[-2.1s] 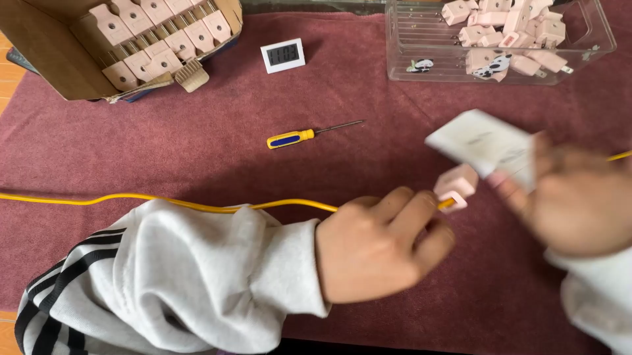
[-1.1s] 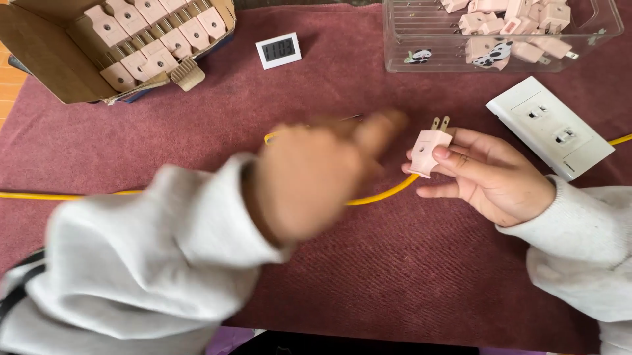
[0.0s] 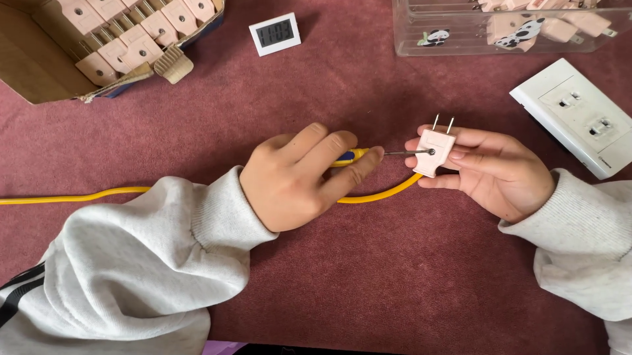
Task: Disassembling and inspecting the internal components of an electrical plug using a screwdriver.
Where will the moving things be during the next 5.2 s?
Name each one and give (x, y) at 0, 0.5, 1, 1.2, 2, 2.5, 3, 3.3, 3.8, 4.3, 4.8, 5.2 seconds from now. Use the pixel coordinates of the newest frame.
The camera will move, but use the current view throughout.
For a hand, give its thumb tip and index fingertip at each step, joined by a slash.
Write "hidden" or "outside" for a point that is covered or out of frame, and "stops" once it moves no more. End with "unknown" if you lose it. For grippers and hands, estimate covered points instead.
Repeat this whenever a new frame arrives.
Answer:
yellow and blue screwdriver: (365, 154) (359, 158) (362, 153) (364, 148) (371, 154) (366, 150) (361, 155) (364, 149) (362, 154) (359, 159) (360, 161) (368, 197)
yellow cable: (344, 200) (314, 202) (316, 195) (316, 194) (330, 188) (321, 190) (319, 190) (325, 186) (322, 188) (321, 187) (330, 188) (383, 192)
pink plug casing half: (433, 153) (431, 158) (435, 153) (437, 152) (444, 147) (440, 151) (439, 152) (442, 145) (441, 148) (439, 149) (444, 149) (451, 142)
pink plug casing half: (436, 155) (438, 159) (443, 153) (445, 153) (453, 148) (450, 151) (449, 151) (453, 144) (452, 147) (454, 147) (468, 145) (465, 153)
metal plug prong: (450, 125) (446, 128) (454, 124) (456, 124) (465, 120) (461, 125) (458, 126) (463, 124) (459, 126) (460, 125) (473, 124) (481, 117)
metal plug prong: (436, 122) (434, 126) (443, 121) (445, 120) (458, 116) (455, 121) (452, 121) (458, 116) (453, 119) (458, 118) (465, 119) (469, 113)
small dark screw: (432, 152) (430, 161) (440, 160) (442, 160) (450, 157) (445, 162) (441, 163) (444, 159) (444, 162) (443, 163) (446, 159) (452, 147)
left hand: (354, 148)/(377, 150) (355, 158)/(354, 143) (362, 169)/(367, 124) (355, 153)/(368, 134) (354, 159)/(376, 135) (353, 155)/(366, 140) (349, 153)/(361, 143) (352, 151)/(369, 131) (346, 155)/(360, 139) (343, 150)/(354, 145) (343, 155)/(358, 140) (370, 211)/(366, 183)
right hand: (453, 156)/(421, 133) (449, 165)/(426, 140) (453, 161)/(432, 131) (452, 161)/(437, 130) (454, 156)/(456, 128) (448, 164)/(456, 135) (446, 165)/(448, 127) (448, 162)/(453, 120) (448, 164)/(450, 125) (447, 163)/(453, 124) (450, 161)/(442, 125) (464, 149)/(449, 123)

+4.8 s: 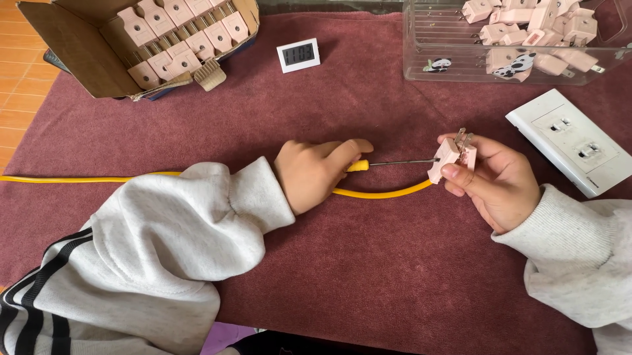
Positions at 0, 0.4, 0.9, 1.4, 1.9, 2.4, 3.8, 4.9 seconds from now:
yellow and blue screwdriver: (365, 165) (371, 196) (371, 207) (366, 189) (369, 206) (372, 164) (377, 162) (371, 207)
yellow cable: (338, 191) (385, 195) (382, 197) (374, 178) (380, 192) (356, 191) (351, 199) (376, 195)
pink plug casing half: (442, 161) (448, 155) (507, 117) (434, 163) stops
pink plug casing half: (464, 159) (461, 166) (514, 141) (454, 169) (458, 173) stops
metal plug prong: (468, 140) (476, 134) (463, 149) (451, 98) (465, 136) (468, 148) (457, 159) (463, 151)
metal plug prong: (461, 135) (464, 130) (452, 147) (445, 100) (457, 133) (453, 137) (452, 154) (448, 144)
small dark screw: (436, 160) (444, 152) (508, 112) (411, 171) stops
left hand: (351, 159)/(365, 146) (372, 209)/(370, 186) (371, 203)/(362, 190) (365, 190)/(364, 173) (370, 192)/(366, 185) (367, 171)/(378, 154) (355, 166)/(386, 160) (372, 212)/(362, 188)
right hand: (447, 172)/(441, 140) (460, 162)/(447, 138) (521, 122)/(518, 106) (431, 174)/(434, 155) (460, 166)/(449, 141) (476, 147)/(469, 137) (466, 159)/(467, 155) (472, 150)/(472, 145)

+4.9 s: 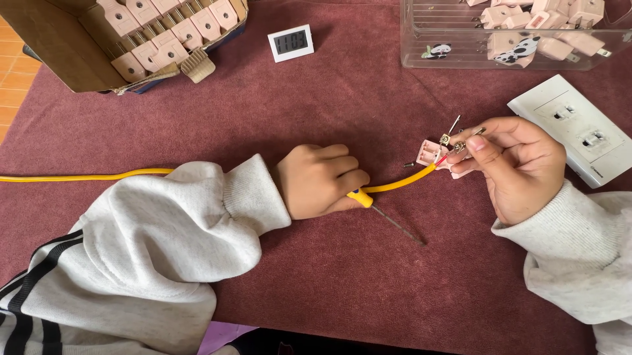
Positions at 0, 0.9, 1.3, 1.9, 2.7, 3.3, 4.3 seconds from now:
yellow and blue screwdriver: (367, 202) (368, 199) (370, 199) (370, 204) (376, 154) (374, 167) (374, 152)
yellow cable: (373, 189) (370, 179) (371, 178) (373, 188) (342, 193) stops
metal plug prong: (464, 143) (453, 155) (453, 141) (409, 155) stops
metal plug prong: (447, 135) (450, 100) (451, 102) (457, 132) (459, 149) (449, 157) (451, 154)
left hand: (368, 207)/(359, 182) (365, 192)/(360, 172) (365, 193)/(361, 171) (368, 203)/(369, 176) (363, 162)/(376, 147) (368, 180)/(380, 152) (355, 156)/(374, 157)
right hand: (473, 140)/(472, 136) (464, 156)/(461, 151) (463, 141)/(460, 136) (468, 146)/(458, 126) (468, 148)/(468, 144) (458, 154)/(455, 151) (460, 151)/(458, 147)

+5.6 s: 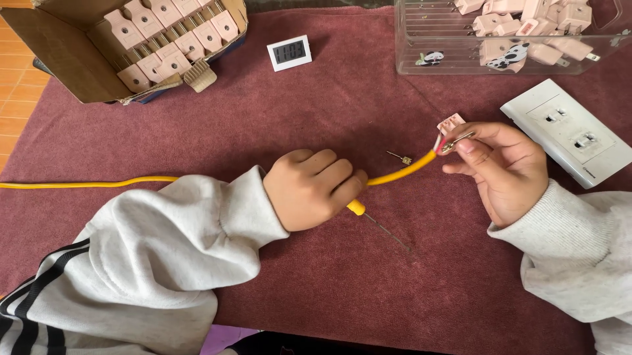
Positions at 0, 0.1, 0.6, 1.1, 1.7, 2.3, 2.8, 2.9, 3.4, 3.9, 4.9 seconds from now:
yellow and blue screwdriver: (360, 210) (360, 205) (397, 215) (383, 241) (381, 230) (380, 233) (370, 236) (370, 237) (378, 228) (379, 225) (398, 170)
yellow cable: (373, 181) (374, 173) (226, 147) stops
pink plug casing half: hidden hidden hidden (478, 148) (478, 148) (481, 138) (426, 186) (424, 190) (415, 192) (415, 192) (441, 160)
metal plug prong: (453, 143) (453, 144) (437, 158) (411, 206) (416, 198) (417, 198) (419, 193) (419, 196) (415, 186) (414, 187) (442, 145)
left hand: (359, 177)/(357, 176) (354, 169)/(356, 169) (414, 173)/(431, 149) (409, 197)/(422, 190) (398, 190)/(412, 185) (401, 194)/(412, 187) (403, 186)/(414, 186) (404, 189)/(415, 191) (399, 182)/(411, 180) (402, 180)/(407, 181) (398, 192)/(393, 165)
right hand: (463, 145)/(457, 137) (464, 147)/(461, 139) (447, 159)/(443, 146) (418, 207)/(406, 199) (454, 173)/(471, 118) (475, 153)/(486, 114) (415, 194)/(402, 198) (411, 199)/(408, 214) (406, 204)/(418, 226) (407, 205)/(423, 228) (437, 159)/(429, 176)

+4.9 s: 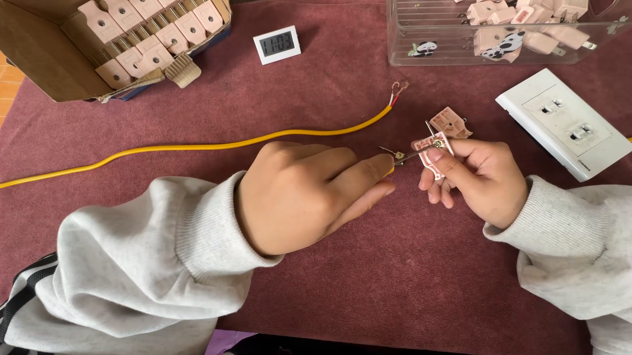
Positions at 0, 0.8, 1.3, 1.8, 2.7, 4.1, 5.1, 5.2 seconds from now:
yellow and blue screwdriver: (390, 168) (385, 172) (383, 168) (392, 167) (375, 184) (375, 192) (372, 173) (373, 176)
pink plug casing half: (434, 155) (430, 158) (428, 159) (429, 158) (436, 151) (437, 151) (420, 186) (423, 186)
metal plug prong: (396, 154) (396, 154) (396, 154) (396, 154) (396, 156) (388, 186) (397, 181) (401, 183)
metal plug prong: (436, 139) (428, 144) (425, 145) (428, 145) (436, 132) (439, 132) (419, 164) (422, 164)
left hand: (390, 190)/(385, 162) (391, 186)/(374, 173) (398, 191)/(389, 186) (401, 181)/(395, 183) (378, 173)/(395, 161) (377, 178)/(385, 180) (394, 177)/(405, 169) (396, 177)/(408, 170)
right hand: (431, 154)/(423, 171) (424, 159)/(426, 181) (421, 161)/(427, 183) (421, 159)/(428, 182) (441, 144)/(412, 145) (441, 142)/(417, 162) (416, 181)/(393, 188) (415, 182)/(392, 188)

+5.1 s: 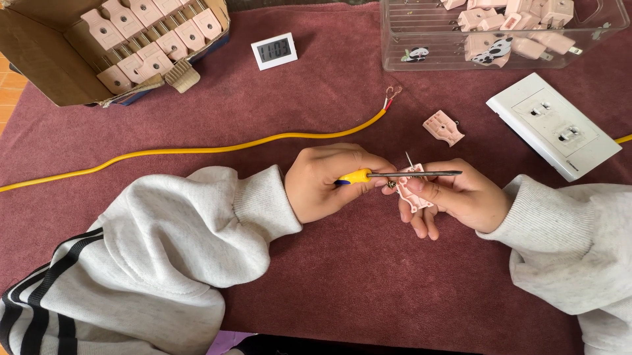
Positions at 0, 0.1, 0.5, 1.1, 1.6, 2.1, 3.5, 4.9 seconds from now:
yellow and blue screwdriver: (366, 176) (367, 178) (366, 182) (370, 190) (372, 199) (375, 138) (381, 171) (353, 143)
pink plug casing half: (414, 188) (416, 188) (414, 176) (403, 186) (408, 196) (447, 147) (428, 160) (467, 129)
metal plug prong: (391, 183) (395, 185) (397, 183) (395, 188) (397, 196) (440, 133) (418, 146) (458, 116)
metal plug prong: (413, 167) (417, 167) (414, 167) (402, 178) (405, 185) (456, 132) (430, 145) (474, 115)
left hand: (388, 179)/(398, 171) (389, 179)/(401, 173) (382, 177)/(400, 175) (380, 178)/(392, 183) (384, 189)/(395, 190) (360, 155)/(373, 125) (374, 185)/(378, 168) (357, 149)/(350, 155)
right hand: (411, 184)/(388, 190) (410, 185)/(387, 191) (406, 192)/(385, 180) (402, 195)/(398, 208) (402, 197)/(401, 213) (439, 146)/(424, 141) (419, 159)/(414, 179) (464, 129)/(446, 128)

